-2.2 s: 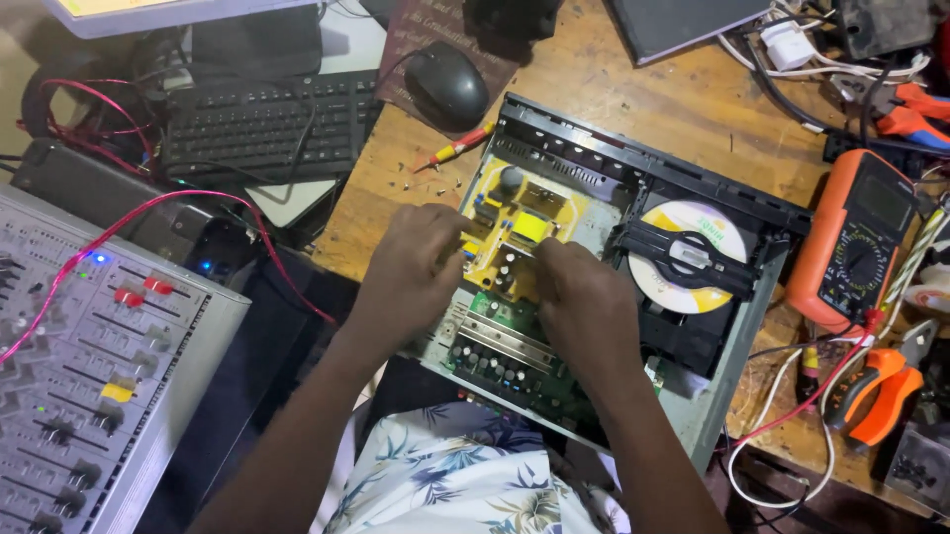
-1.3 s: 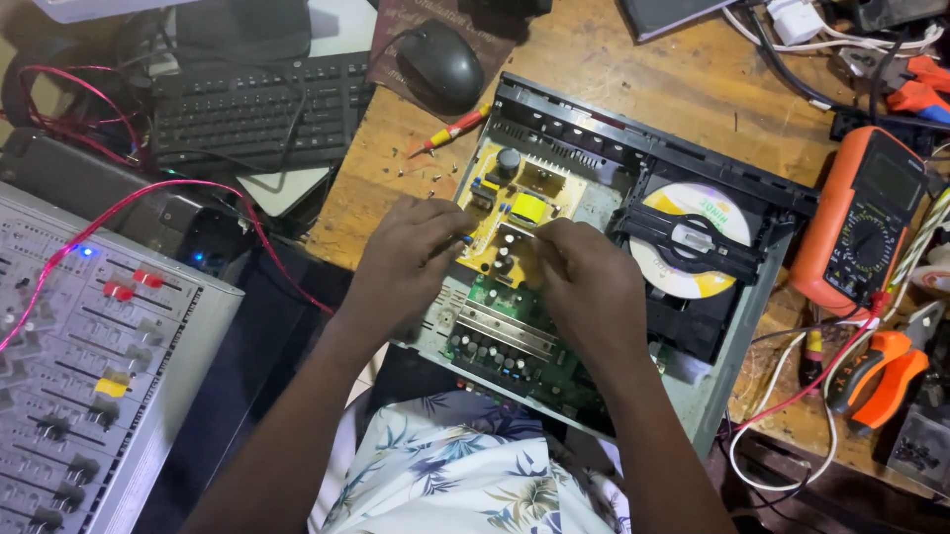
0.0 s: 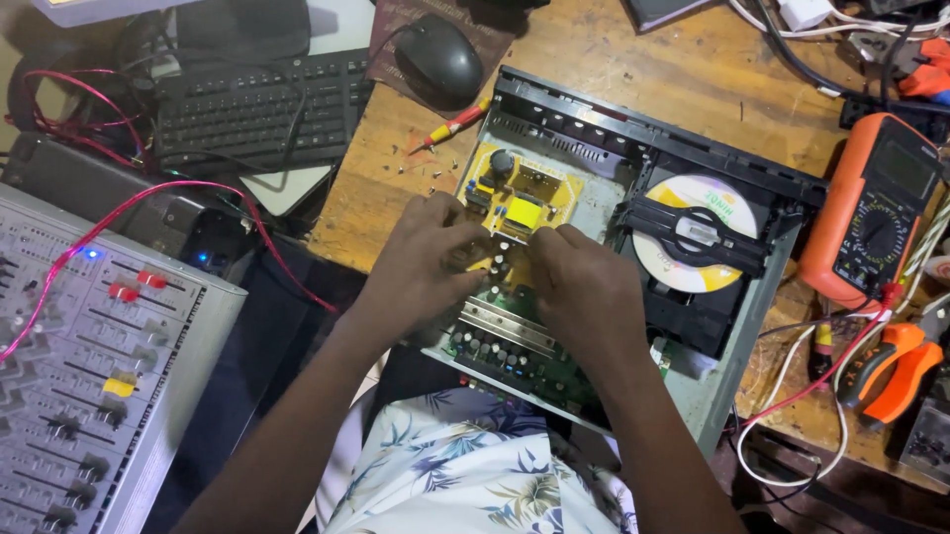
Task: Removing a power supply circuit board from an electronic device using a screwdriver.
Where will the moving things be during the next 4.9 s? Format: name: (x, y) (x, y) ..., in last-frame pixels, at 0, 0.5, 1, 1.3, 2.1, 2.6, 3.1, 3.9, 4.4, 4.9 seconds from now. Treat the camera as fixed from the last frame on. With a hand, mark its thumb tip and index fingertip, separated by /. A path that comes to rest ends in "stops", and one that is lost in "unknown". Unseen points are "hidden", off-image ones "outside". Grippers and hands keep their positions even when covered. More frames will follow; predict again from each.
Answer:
left hand: (487, 279)/(488, 250) (485, 271)/(490, 249) (482, 276)/(495, 252) (484, 275)/(495, 252) (483, 275)/(490, 259) (493, 281)/(490, 268) (477, 270)/(492, 270) (471, 258)/(506, 247) stops
right hand: (527, 256)/(531, 252) (521, 253)/(530, 261) (525, 259)/(537, 254) (527, 253)/(530, 248) (522, 304)/(511, 296) (534, 271)/(544, 220) (541, 259)/(535, 242) (539, 253)/(542, 253) stops

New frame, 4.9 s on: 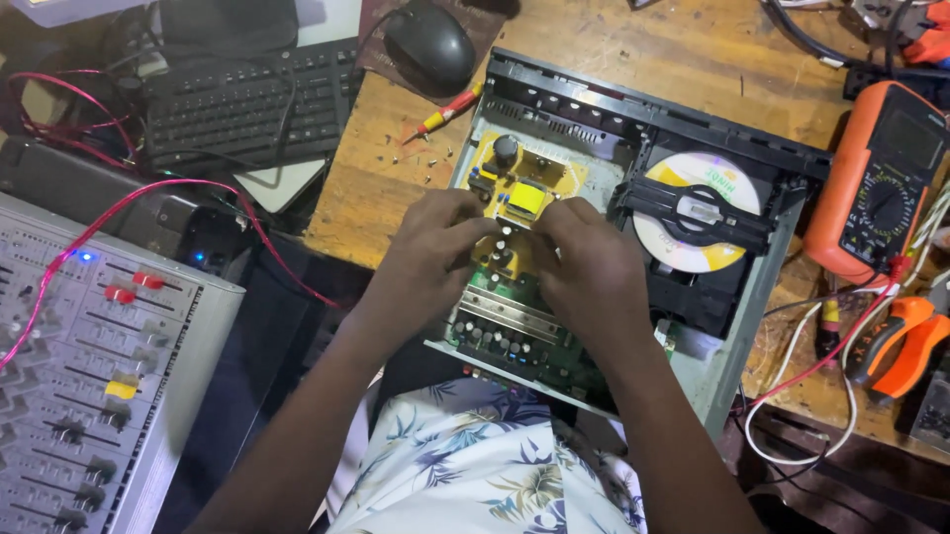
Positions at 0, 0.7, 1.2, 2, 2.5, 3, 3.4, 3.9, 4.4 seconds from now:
yellow power supply circuit board: (515, 206) (513, 204) (500, 205) (499, 206) (498, 204) (497, 200) (507, 202) (493, 203) (495, 203)
yellow-handled screwdriver: hidden hidden (654, 297) (539, 226) (521, 225) (518, 219) (519, 231) (513, 228) (513, 226)
left hand: (471, 247)/(504, 233) (495, 263)/(487, 256) (361, 202)/(380, 181) (429, 257)/(444, 219) (431, 248)/(450, 221) (432, 249)/(454, 209) (440, 252)/(464, 206) (438, 261)/(458, 216) (448, 262)/(460, 213)
right hand: (536, 235)/(537, 234) (527, 267)/(533, 230) (606, 286)/(604, 250) (532, 254)/(530, 208) (520, 244)/(506, 211) (527, 236)/(524, 209) (529, 248)/(525, 213) (521, 247)/(515, 215) (518, 247)/(512, 215)

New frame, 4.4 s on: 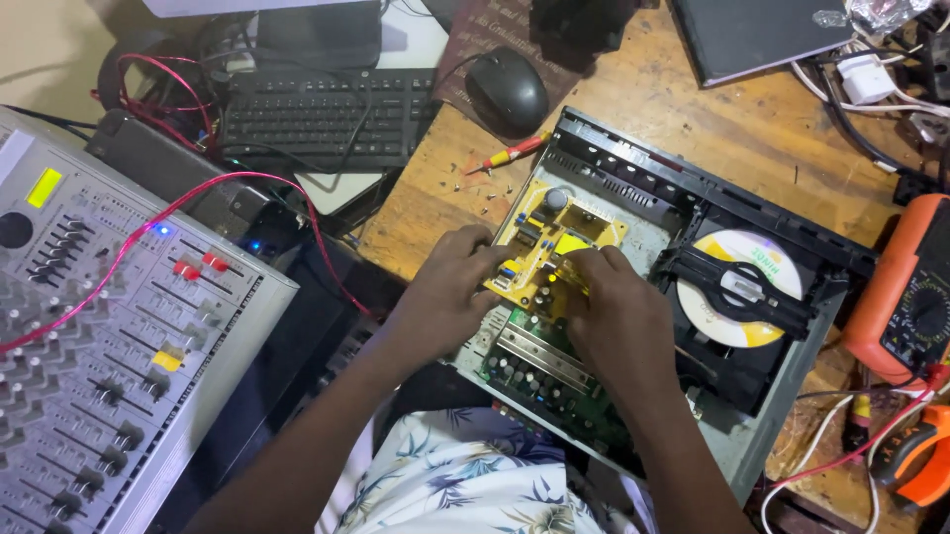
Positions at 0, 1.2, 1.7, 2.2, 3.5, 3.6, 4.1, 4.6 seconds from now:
yellow power supply circuit board: (557, 248) (584, 266) stops
yellow-handled screwdriver: (566, 271) (804, 315) (834, 289) (724, 199) (681, 174) (676, 184) (684, 181) (672, 202)
left hand: (496, 294)/(517, 250) (632, 304)/(634, 298) (640, 283)/(635, 272) (630, 234)/(639, 241) (653, 232)/(663, 230) (637, 234)/(655, 225) (652, 228)/(653, 224) (579, 148)/(601, 137)
right hand: (567, 292)/(567, 261) (835, 313)/(844, 297) (843, 273)/(878, 265) (704, 195)/(722, 181) (661, 198)/(669, 199) (649, 198)/(675, 199) (661, 201)/(670, 200) (647, 202)/(655, 202)

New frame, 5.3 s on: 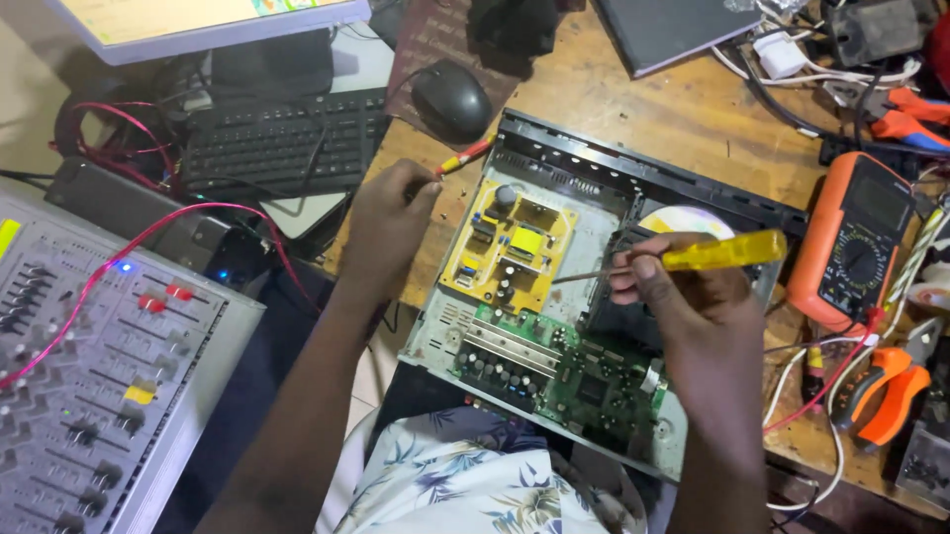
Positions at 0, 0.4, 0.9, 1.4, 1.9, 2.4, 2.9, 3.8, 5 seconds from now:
yellow-handled screwdriver: (671, 261) (652, 269) (668, 269) (672, 269) (679, 260) (579, 267) (563, 274) (565, 269) (554, 264)
small metal screw: hidden (516, 279) (530, 295) (548, 305) (548, 289) hidden hidden hidden hidden
left hand: (435, 184)/(435, 188) (511, 289)/(522, 279) (525, 306)/(524, 296) (544, 317)/(543, 300) (545, 300)/(537, 288) (513, 310)/(535, 310) (515, 306)/(541, 308) (530, 299)/(554, 290) (437, 205)/(437, 205)
right hand: (640, 260)/(636, 249) (621, 263)/(606, 259) (642, 264)/(626, 263) (635, 273)/(631, 272) (643, 255)/(634, 260) (564, 277)/(558, 251) (552, 279)/(558, 260) (551, 289)/(560, 275) (545, 294)/(532, 274)

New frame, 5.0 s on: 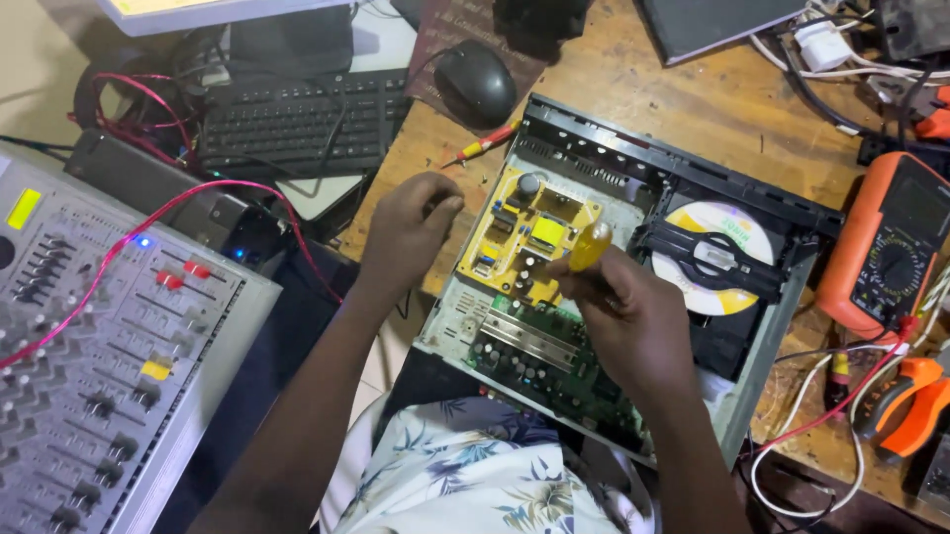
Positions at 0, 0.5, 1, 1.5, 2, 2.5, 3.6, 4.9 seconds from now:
yellow-handled screwdriver: (580, 260) (591, 241) (572, 227) (559, 213) (459, 237) stops
left hand: (460, 194)/(460, 195) (467, 277)/(474, 266) (465, 281)/(462, 271) (460, 283)/(460, 270) (458, 270)/(459, 271) (449, 264)/(452, 277) (459, 252)/(461, 255) (471, 265)/(472, 266)
right hand: (570, 290)/(557, 269) (536, 262)/(537, 247) (521, 247)/(523, 236) (506, 241)/(509, 229) (461, 254)/(445, 223) (463, 253)/(443, 222) (445, 259)/(459, 243) (453, 261)/(466, 248)

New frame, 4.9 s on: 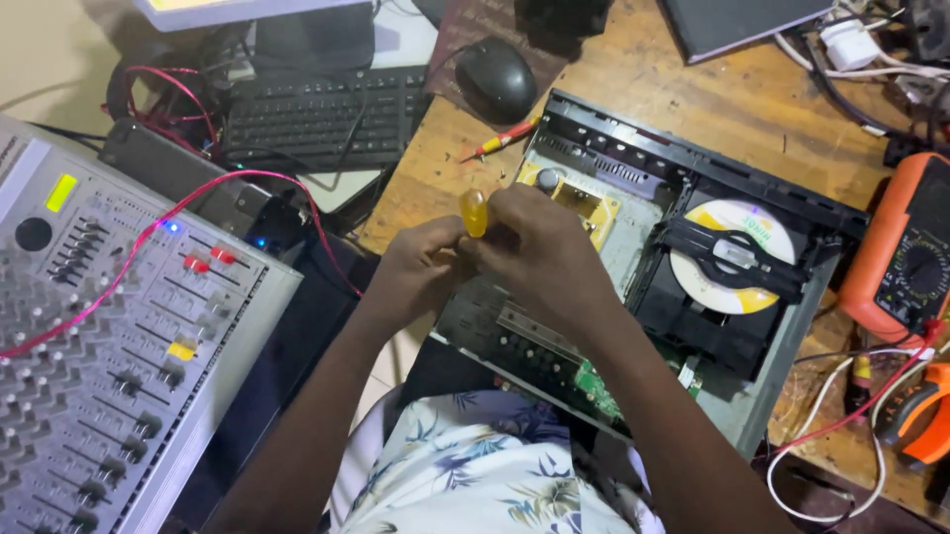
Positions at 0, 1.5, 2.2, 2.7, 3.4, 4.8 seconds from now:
yellow-handled screwdriver: (475, 227) (685, 168) (652, 87) (597, 83) (558, 90) (534, 111)
small metal screw: hidden (543, 189) (530, 150) (532, 150) hidden hidden
left hand: (490, 254)/(490, 256) (542, 183)/(533, 161) (524, 160)/(521, 145) (530, 163)/(529, 149) (530, 148)/(537, 137) (542, 153)/(545, 163)
right hand: (472, 250)/(486, 237) (654, 168)/(651, 161) (612, 95)/(624, 86) (564, 93)/(580, 90) (539, 114)/(544, 86) (510, 139)/(533, 120)

